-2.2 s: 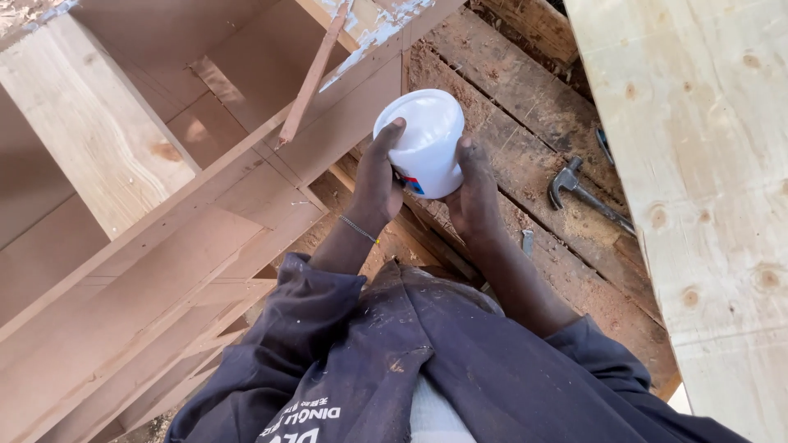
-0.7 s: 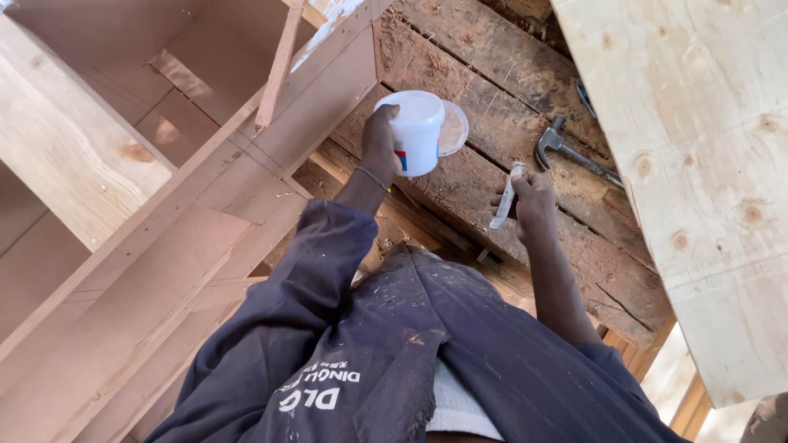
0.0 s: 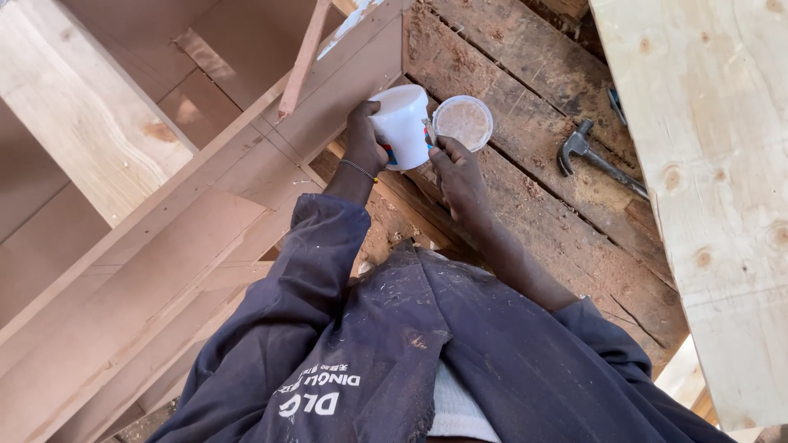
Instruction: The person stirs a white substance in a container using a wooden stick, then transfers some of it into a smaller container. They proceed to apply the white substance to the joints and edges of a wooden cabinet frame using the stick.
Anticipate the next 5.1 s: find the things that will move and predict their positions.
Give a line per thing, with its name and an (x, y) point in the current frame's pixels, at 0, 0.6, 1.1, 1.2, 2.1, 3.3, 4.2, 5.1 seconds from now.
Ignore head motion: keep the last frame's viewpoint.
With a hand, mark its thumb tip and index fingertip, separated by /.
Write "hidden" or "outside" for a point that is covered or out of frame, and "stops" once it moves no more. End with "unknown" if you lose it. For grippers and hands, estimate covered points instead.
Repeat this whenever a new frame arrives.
white plastic tub with lid: (403, 126) (404, 123) (404, 124) (405, 124) (412, 114) stops
flat metal blade: (431, 135) (418, 141) (414, 137) (414, 135) (449, 128) (424, 147) (438, 144) (445, 121)
left hand: (383, 100)/(381, 109) (389, 96)/(386, 104) (392, 98)/(388, 104) (391, 98)/(387, 104) (440, 120)/(445, 127) (377, 96)/(365, 117) (413, 141)/(412, 138) (425, 121)/(412, 73)
right hand: (435, 148)/(426, 139) (427, 150)/(414, 157) (423, 143)/(416, 150) (424, 142)/(416, 149) (458, 134)/(444, 154) (436, 147)/(435, 147) (454, 150)/(451, 144) (445, 129)/(447, 141)

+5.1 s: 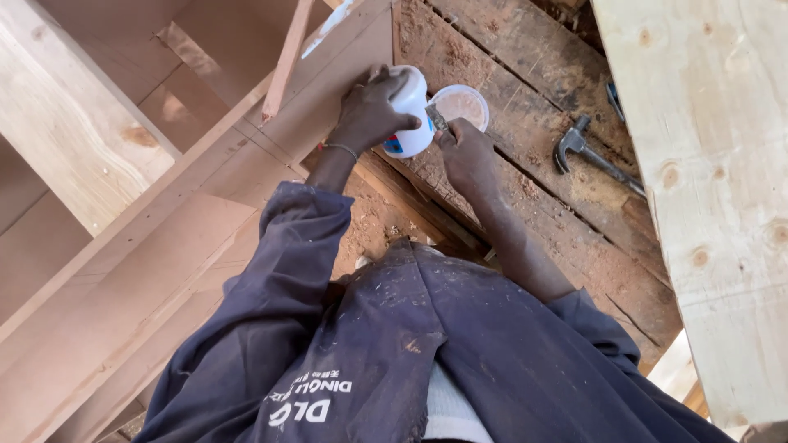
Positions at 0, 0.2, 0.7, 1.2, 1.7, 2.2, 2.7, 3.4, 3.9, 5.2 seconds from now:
white plastic tub with lid: (408, 111) (404, 104) (396, 108) (396, 104) stops
flat metal blade: (440, 123) (433, 114) (418, 108) (413, 109) (415, 105) (414, 104) (415, 103) (413, 104) stops
left hand: (420, 119)/(406, 68) (412, 106)/(405, 67) (398, 107)/(399, 71) (400, 105)/(401, 74) stops
right hand: (440, 128)/(443, 140) (435, 123)/(439, 135) (420, 116)/(427, 132) (416, 118)/(422, 132) (417, 116)/(424, 132) (416, 113)/(423, 128) (416, 113)/(423, 127) (411, 114)/(408, 122) (411, 114)/(407, 122) (414, 113)/(420, 125)

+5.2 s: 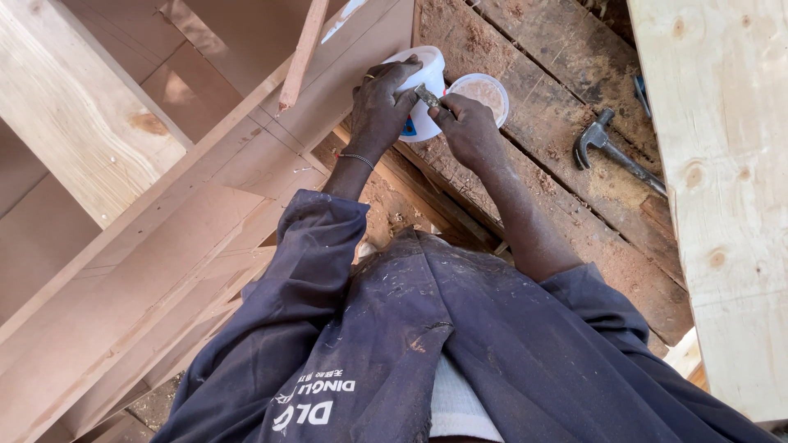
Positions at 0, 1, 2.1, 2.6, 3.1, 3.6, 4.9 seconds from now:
flat metal blade: (428, 98) (423, 98) (423, 59) (442, 92) (435, 94) (431, 86) (428, 50)
right hand: (434, 108)/(439, 120) (424, 103)/(423, 115) (427, 76)/(434, 62) (440, 99)/(435, 113) (437, 100)/(427, 115) (432, 93)/(420, 103) (436, 63)/(441, 67)

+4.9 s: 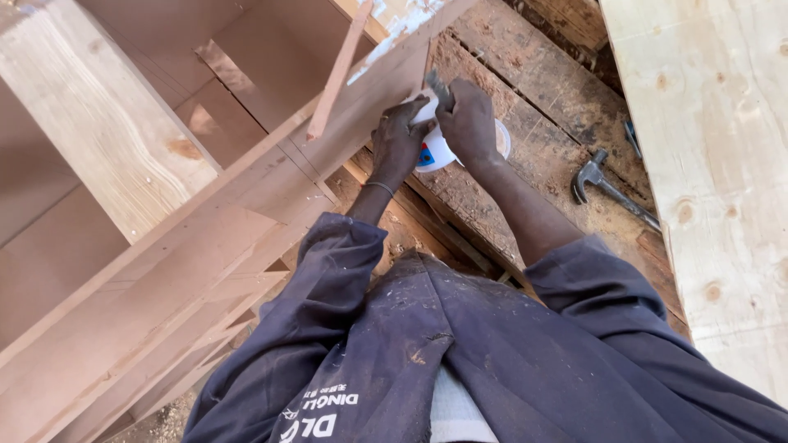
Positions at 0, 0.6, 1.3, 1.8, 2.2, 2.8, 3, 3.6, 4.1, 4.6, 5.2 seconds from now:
white plastic tub with lid: (430, 133) (429, 142) (429, 136) (437, 146) (446, 160) (451, 159) (455, 164) (471, 141) (458, 157) (455, 150) (457, 143)
flat metal blade: (440, 91) (569, 59) (536, 107) (485, 152) (480, 180) (498, 178) (558, 137) (571, 156) (674, 145) outside (605, 136)
small round container of tan filler: (501, 139) (501, 139) (503, 132) (527, 111) stops
thin white plastic seal strip: hidden hidden hidden hidden hidden hidden (503, 147) (524, 150) (570, 147) (633, 160) (583, 85)
left hand: (430, 125)/(427, 103) (427, 139)/(425, 113) (429, 141)/(426, 118) (456, 173)/(452, 152) (464, 139)/(438, 116) (460, 129)/(442, 119) (466, 137)/(457, 124) (488, 130)/(459, 106) (454, 141)/(435, 113) (448, 104)/(440, 93) (470, 128)/(466, 114)
right hand: (447, 103)/(451, 106) (531, 75)/(534, 83) (514, 128)/(532, 129) (467, 159)/(464, 172) (457, 187)/(454, 198) (470, 187)/(471, 198) (525, 147)/(530, 160) (538, 156)/(531, 171) (635, 143)/(621, 166) (768, 168)/(742, 185) (703, 174)/(698, 160)

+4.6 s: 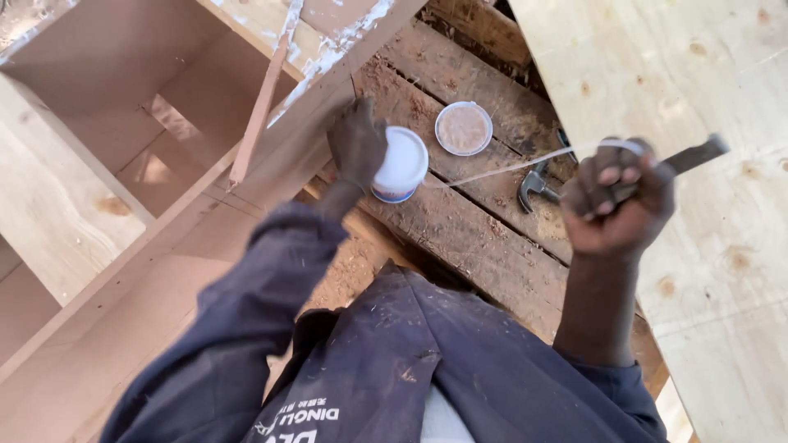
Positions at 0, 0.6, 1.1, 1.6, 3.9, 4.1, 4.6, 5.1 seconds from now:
flat metal blade: (683, 161) (532, 135) (484, 126) (466, 110) hidden hidden outside outside
small round container of tan filler: (463, 128) (463, 128) (463, 128) (446, 111) hidden hidden hidden hidden
thin white plastic seal strip: (536, 160) (505, 88) (491, 56) (491, 56) hidden hidden hidden hidden
left hand: (383, 120)/(372, 111) (407, 141)/(401, 128) (447, 194)/(442, 184) (423, 217)/(421, 207) (246, 276)/(267, 250) (132, 318)/(162, 279) outside (5, 308)/outside
right hand: (648, 156)/(630, 175) (631, 160)/(626, 148) (479, 140)/(485, 144) (473, 121)/(479, 128) unknown

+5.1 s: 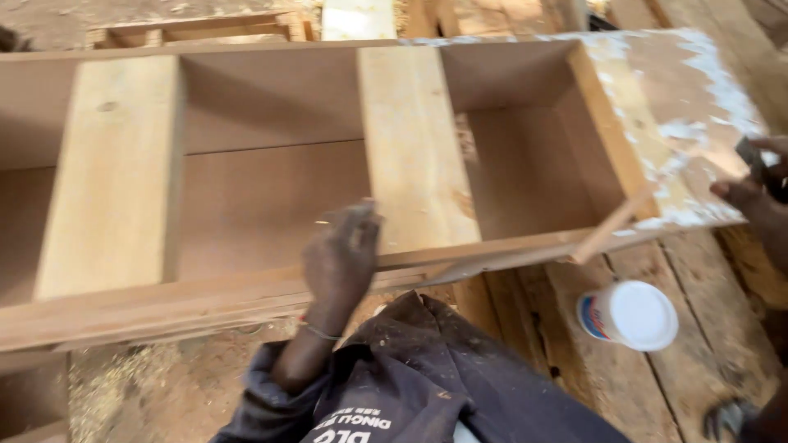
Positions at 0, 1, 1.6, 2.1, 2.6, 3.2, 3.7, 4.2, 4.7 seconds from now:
white plastic tub with lid: (629, 315) (629, 315) (629, 315) (638, 316) (648, 316) (649, 315) (656, 321) (658, 318) (663, 318)
flat metal blade: (756, 164) (681, 343) (695, 331) (682, 296) (670, 264) (685, 277) (679, 319) (675, 322) (695, 339)
left hand: (378, 221)/(373, 205) (418, 201)/(385, 171) (643, 331)/(625, 284) (651, 330)/(662, 280) (669, 343)/(678, 281) (639, 346)/(667, 294) (648, 359)/(676, 300) (663, 352)/(676, 295) (669, 355)/(678, 295)
right hand: (714, 185)/(745, 147) (681, 360)/(681, 349) (697, 319)/(685, 326) (667, 284)/(666, 290) (665, 265)/(660, 278) (673, 273)/(674, 299) (682, 334)/(683, 326) (674, 336)/(679, 335) (688, 354)/(693, 349)

